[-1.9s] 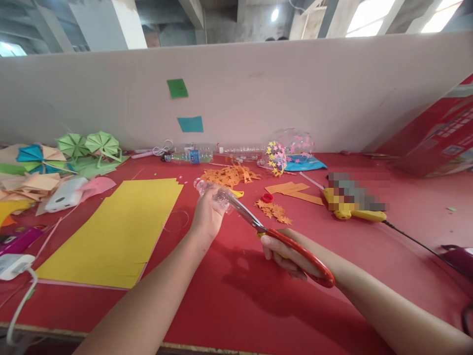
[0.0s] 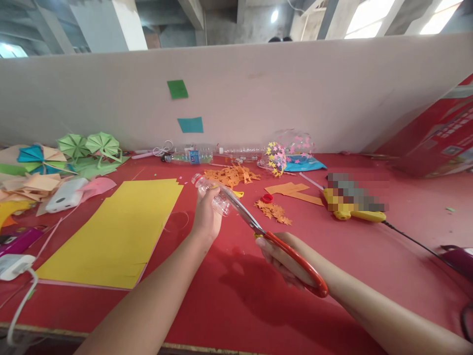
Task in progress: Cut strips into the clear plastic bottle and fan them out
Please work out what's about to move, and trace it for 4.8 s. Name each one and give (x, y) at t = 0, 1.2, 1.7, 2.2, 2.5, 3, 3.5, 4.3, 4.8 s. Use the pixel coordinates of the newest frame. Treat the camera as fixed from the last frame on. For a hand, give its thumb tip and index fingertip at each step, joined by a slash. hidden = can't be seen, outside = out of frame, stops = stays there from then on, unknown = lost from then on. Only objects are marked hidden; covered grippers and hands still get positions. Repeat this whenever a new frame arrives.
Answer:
clear plastic bottle top: (212, 192) (220, 194) (220, 194) (221, 193) (222, 194) (222, 194) (223, 193) (223, 194) (216, 189)
left hand: (221, 188)/(213, 185) (229, 190)/(219, 184) (229, 192)/(218, 179) (231, 194)/(221, 177) (231, 194)/(221, 179) (230, 193)/(220, 176) (230, 193)/(223, 180) (233, 193)/(227, 185) (220, 187)/(212, 180)
right hand: (251, 237)/(274, 259) (258, 234)/(268, 260) (254, 235)/(275, 259) (260, 228)/(272, 257) stops

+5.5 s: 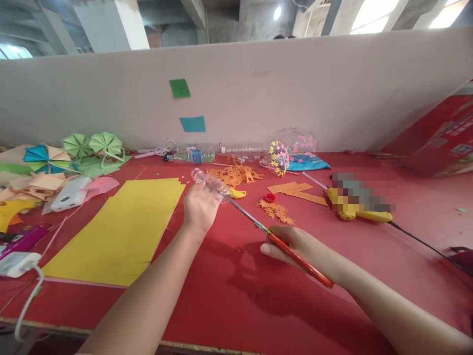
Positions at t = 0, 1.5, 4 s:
clear plastic bottle top: (211, 183) (217, 190) (222, 190)
left hand: (208, 181)/(207, 179) (222, 183)/(217, 184) (228, 190)/(212, 178)
right hand: (257, 253)/(284, 251) (259, 240)/(276, 258) (259, 231)/(275, 258)

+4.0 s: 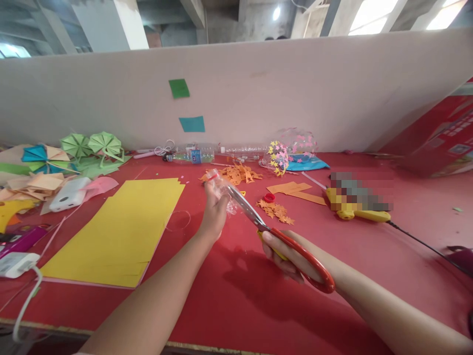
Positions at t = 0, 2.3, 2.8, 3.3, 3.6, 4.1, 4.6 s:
clear plastic bottle top: (221, 190) (234, 194) (223, 191) (213, 188) (208, 186) (212, 188) (219, 190)
red-handled scissors: (270, 231) (270, 234) (271, 234) (269, 233) (276, 223) (272, 235) (272, 233)
left hand: (228, 190)/(211, 177) (218, 177)/(224, 176) unknown
right hand: (258, 230)/(274, 257) (254, 242)/(279, 257) (252, 242)/(282, 253) (254, 237)/(274, 259) (261, 235)/(287, 251) (256, 248)/(284, 254) (254, 243)/(278, 254)

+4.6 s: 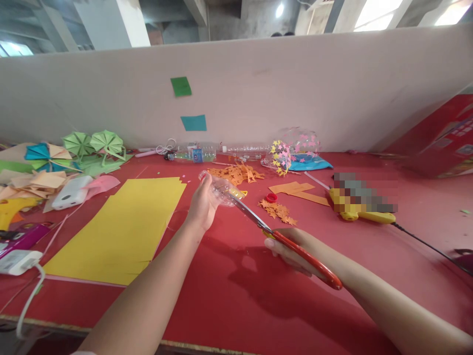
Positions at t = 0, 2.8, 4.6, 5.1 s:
clear plastic bottle top: (221, 189) (231, 195) hidden (223, 190)
red-handled scissors: (275, 234) (271, 233) (273, 231) (278, 222)
left hand: (211, 172)/(217, 180) (219, 181)/(219, 175) unknown
right hand: (257, 243)/(281, 255) (255, 236)/(276, 256) (262, 233)/(279, 255) (263, 235)/(284, 245)

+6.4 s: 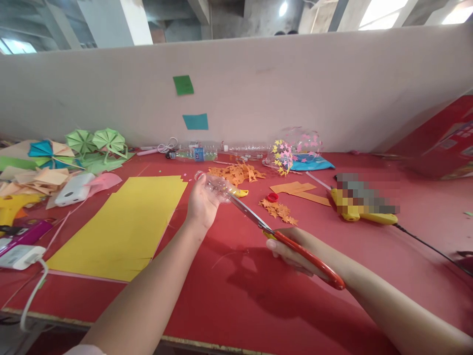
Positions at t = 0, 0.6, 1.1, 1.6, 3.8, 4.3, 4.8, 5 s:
red-handled scissors: (276, 234) (275, 234) (275, 234) (273, 236) hidden (275, 232) (276, 231) (280, 223)
left hand: (206, 173)/(213, 178) (212, 176)/(219, 181) (210, 174)/(216, 180) (215, 176)/(219, 180) unknown

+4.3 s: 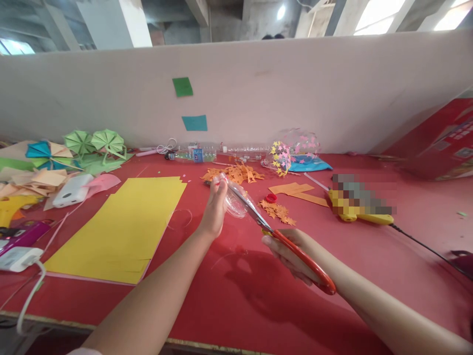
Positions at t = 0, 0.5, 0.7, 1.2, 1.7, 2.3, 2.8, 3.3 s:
red-handled scissors: (273, 233) (274, 231) (278, 224) (275, 231) (272, 234) stops
right hand: (254, 238)/(282, 254) (262, 233)/(279, 257) (261, 235)/(290, 249) (260, 239)/(281, 254) (257, 241)/(280, 255) (254, 240)/(280, 256) (255, 240)/(278, 257) (258, 239)/(276, 259)

